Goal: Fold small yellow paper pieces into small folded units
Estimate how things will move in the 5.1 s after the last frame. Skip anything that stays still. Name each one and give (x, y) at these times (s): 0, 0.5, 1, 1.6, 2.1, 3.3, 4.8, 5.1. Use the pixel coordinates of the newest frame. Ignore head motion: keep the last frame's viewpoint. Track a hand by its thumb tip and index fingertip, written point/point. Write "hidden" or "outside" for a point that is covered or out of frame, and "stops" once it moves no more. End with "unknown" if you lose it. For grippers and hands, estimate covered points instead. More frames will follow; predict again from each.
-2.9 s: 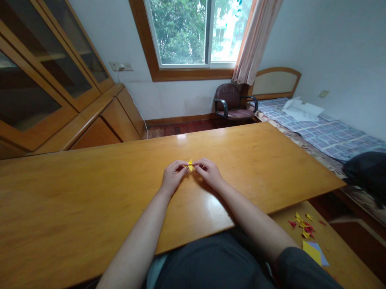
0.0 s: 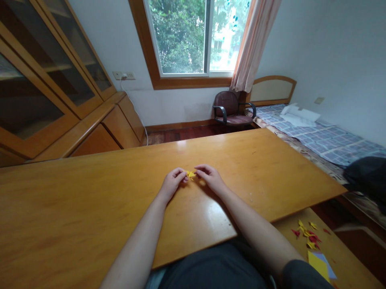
right hand: (197, 172)/(195, 169) (193, 179)/(190, 177) (198, 173)/(196, 172) (195, 176)/(193, 171) (194, 176)/(193, 176) (197, 172)/(196, 172) (194, 175)/(194, 175) (194, 175)/(193, 175)

